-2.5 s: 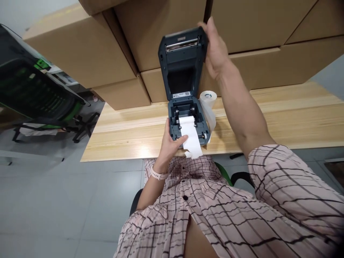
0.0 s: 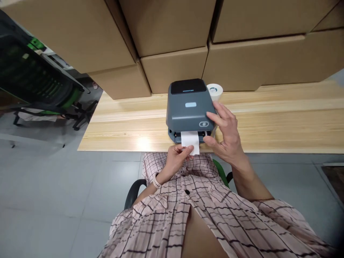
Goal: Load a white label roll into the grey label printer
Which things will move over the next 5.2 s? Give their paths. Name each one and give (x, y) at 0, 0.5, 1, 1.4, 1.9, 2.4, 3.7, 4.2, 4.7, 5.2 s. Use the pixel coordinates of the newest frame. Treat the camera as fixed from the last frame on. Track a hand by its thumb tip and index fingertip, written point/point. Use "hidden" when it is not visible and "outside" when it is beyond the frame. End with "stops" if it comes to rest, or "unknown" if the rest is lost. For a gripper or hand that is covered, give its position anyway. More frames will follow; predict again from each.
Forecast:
grey label printer: (190, 111) (187, 100) (185, 94) stops
small white label roll: (190, 142) (187, 119) (186, 117) (186, 118) (235, 115) (233, 114) (229, 114) stops
large white label roll: (214, 93) (214, 93) (214, 93) (214, 93) (214, 93) (214, 93) (189, 103) (182, 111) (183, 108) (184, 109)
left hand: (195, 146)/(193, 153) (195, 146)/(193, 155) (190, 149)/(185, 158) (176, 113)/(170, 102) (170, 115)/(169, 98) (170, 114)/(170, 98) (169, 114)/(168, 99) (169, 114)/(170, 100) (170, 113)/(171, 102) (173, 111)/(172, 99)
right hand: (202, 138)/(204, 113) (201, 45)/outside (189, 108)/(178, 106) (185, 115)/(179, 115) (235, 121)/(227, 101) (230, 118)/(231, 103) (192, 116)/(185, 101) (179, 119)/(176, 107) (185, 142)/(177, 132) (185, 141)/(180, 133)

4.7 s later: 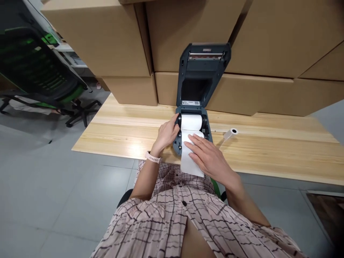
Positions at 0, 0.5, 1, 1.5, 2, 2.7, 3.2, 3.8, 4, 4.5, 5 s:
grey label printer: (193, 110) (193, 110) (193, 110) (193, 110) (196, 111) (194, 127) (195, 127) (195, 128) (195, 128) (195, 128) (200, 123)
large white label roll: (191, 123) (192, 123) (192, 123) (192, 123) (192, 123) (192, 123) (192, 123) (195, 168) stops
left hand: (176, 124)/(178, 114) (180, 123)/(179, 111) (181, 123)/(179, 111) (187, 143)/(175, 124) (186, 146)/(168, 128) (183, 135)/(172, 122) (180, 142)/(169, 128) (194, 168)/(190, 176) (173, 153)/(175, 162) (183, 151)/(173, 133) (171, 136)/(174, 122)
right hand: (189, 155)/(181, 143) (189, 154)/(185, 145) (183, 157)/(181, 144) (204, 164)/(195, 154) (247, 52)/(221, 48) (206, 142)/(214, 124) (207, 143)/(213, 124) (207, 142)/(213, 124) (201, 142)/(194, 136) (206, 151)/(215, 130) (220, 147)/(222, 116)

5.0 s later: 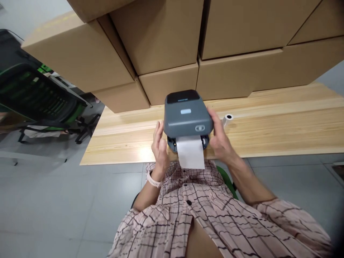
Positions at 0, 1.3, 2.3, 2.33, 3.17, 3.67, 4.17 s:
grey label printer: (187, 118) (182, 106) stops
small white label roll: (227, 120) (227, 120) (227, 120) (227, 120) (196, 122) (183, 126) (183, 128)
large white label roll: (190, 152) (183, 120) (205, 104) stops
left hand: (161, 136)/(163, 121) (171, 125)/(171, 121) (170, 126)/(173, 120) (170, 126)/(173, 120) (171, 126)/(173, 119) (171, 125)/(173, 117) (175, 122)/(173, 117)
right hand: (208, 138)/(207, 106) (178, 129)/(174, 115) (205, 106)/(204, 88) (209, 105)/(207, 88) (199, 127)/(188, 124) (182, 132)/(174, 120) (186, 148)/(178, 142)

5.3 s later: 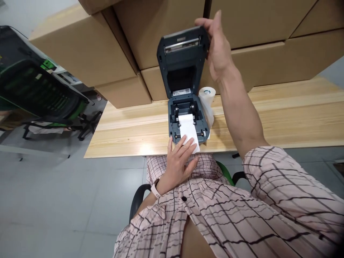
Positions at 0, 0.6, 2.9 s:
grey label printer: (185, 100) (187, 116) (185, 100)
left hand: (195, 157)/(200, 145) (178, 129)/(167, 117) (173, 115)/(171, 106)
right hand: (217, 18)/(188, 25) (195, 126)/(203, 101) unknown

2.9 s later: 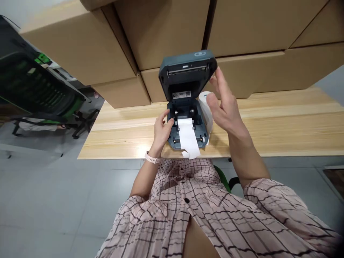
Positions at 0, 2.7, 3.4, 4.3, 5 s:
large white label roll: (205, 101) (220, 94) (182, 116) (184, 116) (185, 115)
left hand: (172, 118)/(170, 110) (171, 120)/(167, 105) (170, 120)/(167, 106) (171, 120)/(170, 110) (196, 156)/(201, 142)

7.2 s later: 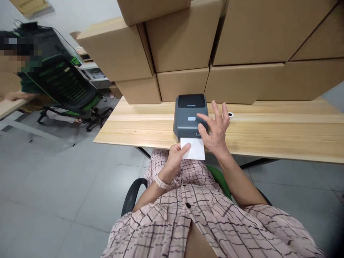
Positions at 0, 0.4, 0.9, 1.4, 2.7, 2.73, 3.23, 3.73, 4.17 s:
grey label printer: (191, 117) (191, 117) (191, 117) (192, 113) (192, 101) stops
large white label roll: (192, 148) (192, 148) (192, 148) (192, 148) (191, 117) (191, 116) (199, 105) (215, 102) (213, 103)
left hand: (193, 143)/(192, 145) (173, 135)/(172, 133) (173, 130)/(172, 121) (170, 126)/(172, 115) (183, 109)/(178, 107) stops
right hand: (199, 125)/(197, 114) (191, 124)/(190, 121) (206, 131)/(206, 118) (218, 124)/(211, 111) (186, 118)/(183, 111) (186, 119)/(183, 111) (202, 111)/(188, 94) (211, 105)/(210, 87) (229, 109)/(228, 95)

